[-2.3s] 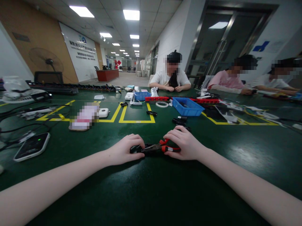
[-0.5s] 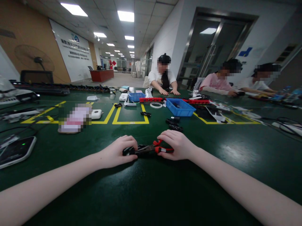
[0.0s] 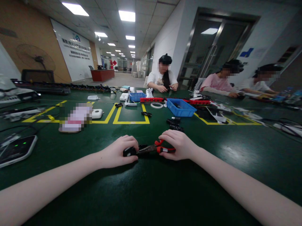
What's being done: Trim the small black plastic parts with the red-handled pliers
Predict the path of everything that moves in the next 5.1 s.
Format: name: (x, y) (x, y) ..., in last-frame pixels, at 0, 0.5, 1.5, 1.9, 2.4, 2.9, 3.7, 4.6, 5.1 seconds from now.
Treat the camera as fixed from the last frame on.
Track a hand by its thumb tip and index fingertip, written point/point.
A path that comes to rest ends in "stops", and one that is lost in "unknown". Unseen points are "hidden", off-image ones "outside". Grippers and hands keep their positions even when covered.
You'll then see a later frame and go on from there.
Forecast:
red-handled pliers: (156, 148) (158, 148) (155, 148) (156, 147) (156, 147) (156, 146) (155, 148) (163, 138) (159, 143)
small black plastic part: (133, 151) (133, 152) (133, 150) (133, 149) (133, 149) (133, 149) (135, 150) (138, 147) (137, 146)
left hand: (137, 158)/(137, 153) (136, 158)/(138, 154) (137, 156)/(137, 152) (138, 155)/(138, 152) (137, 155)/(138, 151) (137, 155)/(138, 151) (137, 155)/(138, 151) (140, 151)/(140, 148) (140, 149)/(139, 147)
right hand: (160, 152)/(159, 140) (162, 152)/(160, 138) (159, 151)/(157, 139) (160, 150)/(157, 137) (161, 149)/(158, 137) (160, 149)/(157, 135) (158, 152)/(155, 136) (168, 141)/(163, 132) (166, 139)/(157, 135)

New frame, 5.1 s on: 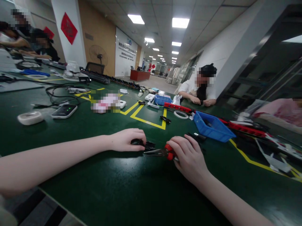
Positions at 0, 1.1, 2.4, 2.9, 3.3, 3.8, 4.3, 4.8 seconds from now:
red-handled pliers: (167, 153) (158, 143) (159, 139) (159, 139) (159, 139) (159, 139) (158, 140) (155, 141)
left hand: (144, 149)/(144, 147) (144, 141)/(140, 141) (146, 146)/(150, 132) (145, 147)/(151, 134) (145, 147)/(151, 135) (145, 145)/(152, 136) (144, 144)/(152, 137) (145, 145)/(151, 138)
right hand: (176, 151)/(167, 143) (163, 142)/(155, 135) (163, 139)/(157, 131) (163, 139)/(157, 131) (162, 140)/(156, 130) (162, 139)/(157, 132) (161, 139)/(157, 134) (156, 144)/(151, 136)

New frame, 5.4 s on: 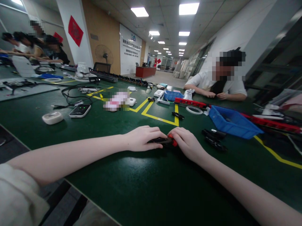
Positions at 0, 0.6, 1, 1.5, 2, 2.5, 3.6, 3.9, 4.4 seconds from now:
red-handled pliers: (171, 141) (172, 146) (172, 147) (172, 147) (171, 147) (171, 148) (171, 147) stops
small black plastic part: (159, 141) (158, 148) (158, 149) (158, 148) stops
left hand: (162, 147)/(167, 139) (161, 157)/(168, 146) (161, 159)/(168, 145) (161, 157)/(167, 142) (162, 160)/(150, 144) (161, 159)/(151, 145) (162, 158)/(152, 145) (162, 158)/(156, 144) (161, 156)/(157, 143)
right hand: (172, 132)/(169, 138) (171, 134)/(173, 144) (171, 135)/(174, 145) (169, 136)/(173, 145) (168, 136)/(173, 146) (167, 137)/(173, 146) (168, 137)/(173, 145) (168, 136)/(174, 145) (169, 134)/(174, 144)

